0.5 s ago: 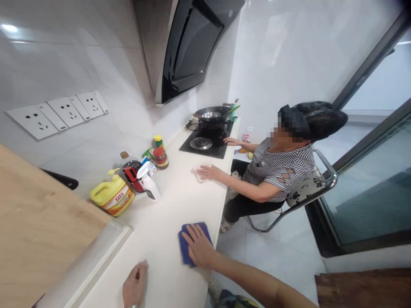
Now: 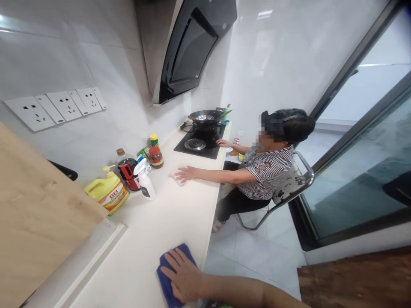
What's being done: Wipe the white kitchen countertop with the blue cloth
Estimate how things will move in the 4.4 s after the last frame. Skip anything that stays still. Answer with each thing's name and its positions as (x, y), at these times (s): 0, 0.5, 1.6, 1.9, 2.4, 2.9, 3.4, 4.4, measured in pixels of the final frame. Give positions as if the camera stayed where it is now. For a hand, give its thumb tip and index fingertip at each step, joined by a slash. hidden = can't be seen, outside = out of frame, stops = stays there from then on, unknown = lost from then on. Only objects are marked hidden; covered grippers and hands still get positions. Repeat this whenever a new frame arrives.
blue cloth: (178, 275) (172, 236) (134, 213) (134, 213) (162, 244) (190, 239) (211, 194) (185, 263)
right hand: (170, 291)/(161, 268) (163, 242)/(159, 228) (129, 219)/(123, 214) (130, 219)/(123, 214) (156, 255)/(148, 243) (189, 247)/(178, 237) (206, 194)/(204, 187) (177, 271)/(170, 251)

